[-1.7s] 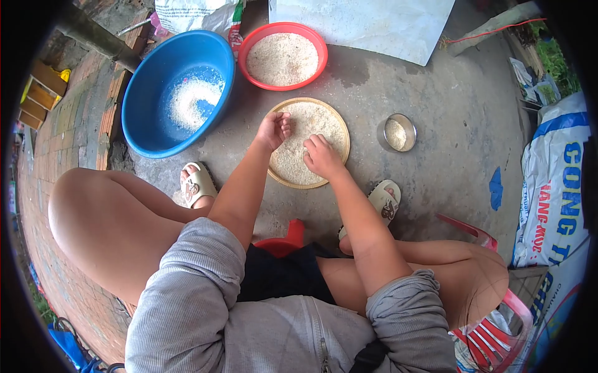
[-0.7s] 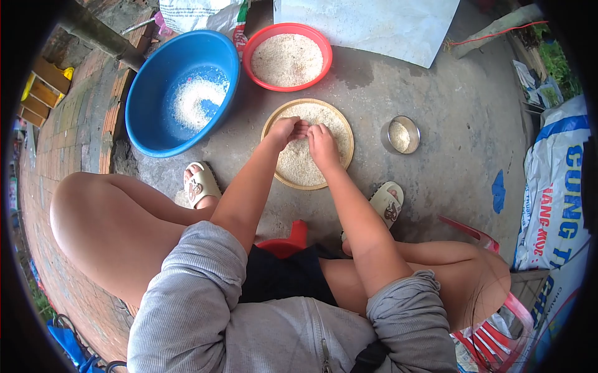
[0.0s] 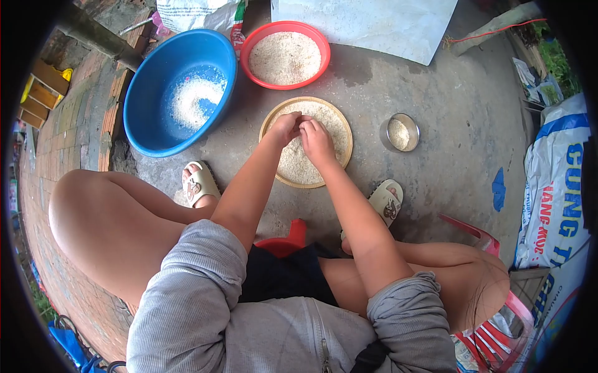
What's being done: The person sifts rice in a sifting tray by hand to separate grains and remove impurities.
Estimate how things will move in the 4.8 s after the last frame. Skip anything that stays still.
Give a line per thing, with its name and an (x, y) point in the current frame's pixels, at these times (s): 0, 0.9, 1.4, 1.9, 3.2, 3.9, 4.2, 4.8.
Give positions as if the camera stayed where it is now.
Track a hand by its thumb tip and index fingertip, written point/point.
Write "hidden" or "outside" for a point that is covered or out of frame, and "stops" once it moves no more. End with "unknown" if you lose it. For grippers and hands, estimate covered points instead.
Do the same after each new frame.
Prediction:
left hand: (298, 112)/(307, 116) (294, 111)/(302, 116) (300, 113)/(308, 118) (287, 110)/(296, 113) (296, 112)/(306, 115) (293, 115)/(302, 117) (295, 114)/(304, 117) (320, 115)/(322, 108)
right hand: (303, 131)/(304, 127) (295, 132)/(302, 127) (301, 128)/(305, 124) (307, 149)/(304, 143) (299, 129)/(299, 123) (306, 126)/(307, 123) (318, 121)/(319, 121) (341, 122)/(327, 119)

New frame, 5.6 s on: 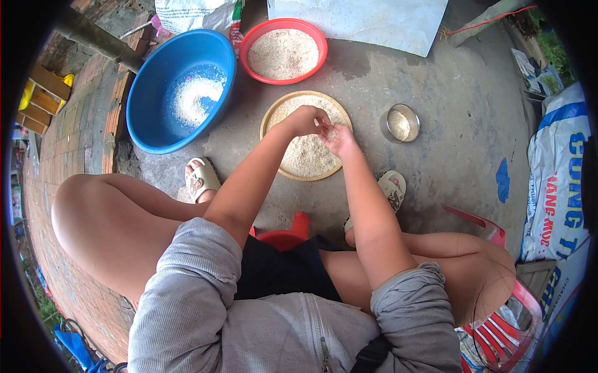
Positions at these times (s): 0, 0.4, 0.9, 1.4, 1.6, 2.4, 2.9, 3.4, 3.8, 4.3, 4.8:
handful of picked rice grains: (332, 136) (342, 136) (336, 138) (343, 134) stops
left hand: (319, 131)/(324, 126) (317, 157)/(322, 151) (333, 132)/(334, 128) (320, 158)/(321, 156) (333, 140)/(336, 137) (329, 149)/(333, 146) (341, 125)/(342, 119) (331, 153)/(337, 146) (347, 132)/(350, 128) (322, 171)/(327, 167) (335, 133)/(340, 127)
right hand: (337, 123)/(324, 124) (347, 125)/(335, 123) (336, 123)/(327, 124) (347, 122)/(335, 122) (348, 123)/(336, 122) (353, 122)/(341, 122) (353, 120)/(341, 119) (355, 122)/(343, 121) (355, 123)/(344, 120) (355, 124)/(344, 120) (351, 123)/(339, 122)

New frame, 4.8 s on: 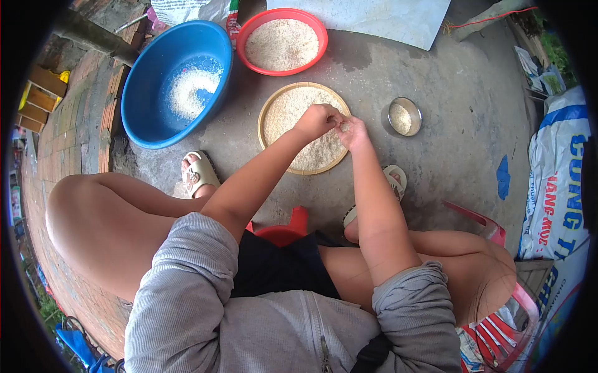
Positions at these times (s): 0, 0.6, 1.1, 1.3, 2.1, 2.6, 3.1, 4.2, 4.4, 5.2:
left hand: (335, 126)/(340, 120) (331, 154)/(337, 150) (332, 155)/(333, 152) (330, 131)/(330, 128) (334, 139)/(334, 135) (337, 124)/(338, 120) (329, 131)/(330, 129) (319, 137)/(318, 134) (302, 161)/(310, 151) (327, 121)/(329, 117)
right hand: (351, 116)/(339, 114) (359, 115)/(352, 115) (351, 113)/(343, 113) (351, 114)/(343, 114) (358, 115)/(351, 113) (356, 115)/(344, 111) (357, 116)/(348, 115) (356, 114)/(347, 115) (355, 114)/(347, 114) (342, 112)/(332, 111)

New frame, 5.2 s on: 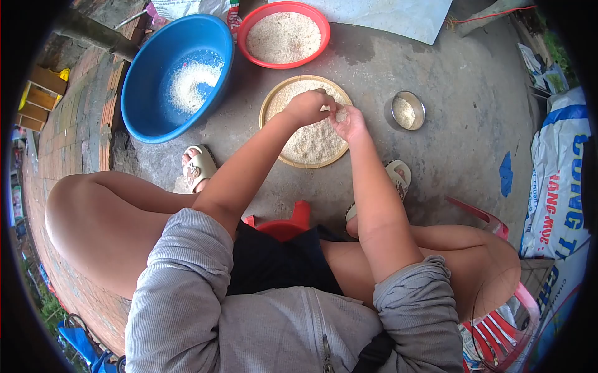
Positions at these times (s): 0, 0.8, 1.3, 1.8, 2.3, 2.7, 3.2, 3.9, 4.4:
handful of picked rice grains: (342, 117) (347, 118) (342, 115) (402, 108) hidden hidden hidden hidden hidden
left hand: (329, 114)/(332, 110) (321, 130)/(323, 129) (336, 107)/(337, 103) (307, 87)/(307, 86) (288, 103)/(293, 104) (295, 93)/(304, 100) (289, 94)/(300, 97) (294, 93)/(305, 97) (327, 87)/(328, 88)
right hand: (345, 105)/(335, 104) (352, 107)/(342, 105) (344, 102)/(337, 101) (413, 95)/(407, 100) (325, 103)/(325, 98) (298, 103)/(297, 98) (332, 107)/(331, 102) (314, 104)/(311, 98) (333, 90)/(320, 88)

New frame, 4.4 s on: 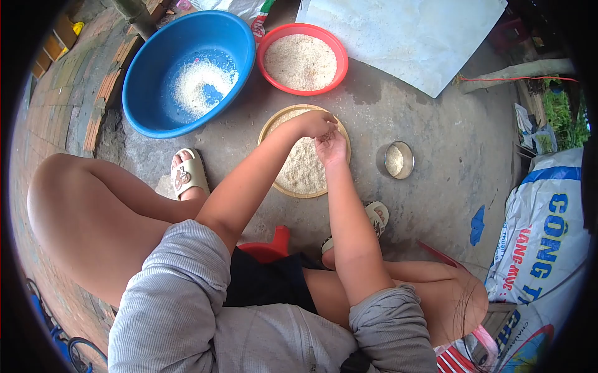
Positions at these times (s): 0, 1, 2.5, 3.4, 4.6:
handful of picked rice grains: hidden (337, 152) (344, 143) (351, 140) hidden
left hand: (335, 125)/(334, 125) (312, 140)/(317, 134) (338, 123)/(338, 117) (326, 124)/(329, 119) (331, 149)/(335, 148)
right hand: (337, 127)/(325, 122) (344, 140)/(334, 138) (349, 129)/(342, 128) (354, 129)/(345, 129) (399, 137)/(399, 148)

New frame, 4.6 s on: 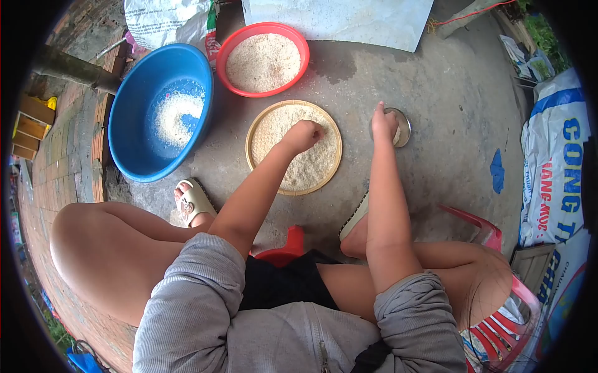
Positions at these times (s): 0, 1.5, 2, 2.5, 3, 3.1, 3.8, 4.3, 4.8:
handful of picked rice grains: hidden hidden (341, 141) (329, 138) (330, 141) (328, 144) (332, 143) (342, 135) (330, 139)
left hand: (317, 138)/(320, 136) (313, 142)/(313, 139) (306, 166)/(307, 161) (314, 140)/(314, 132) (315, 143)/(318, 139) (323, 143)/(326, 139) (320, 152)/(322, 150) (319, 173)/(322, 170) (327, 140)/(329, 136)
right hand: (384, 104)/(388, 116) (328, 127)/(319, 131) (343, 126)/(334, 125) (329, 124)/(321, 125) (330, 130)/(321, 131) (328, 130)/(317, 130) (333, 130)/(323, 131) (346, 124)/(337, 121) (327, 123)/(318, 125)

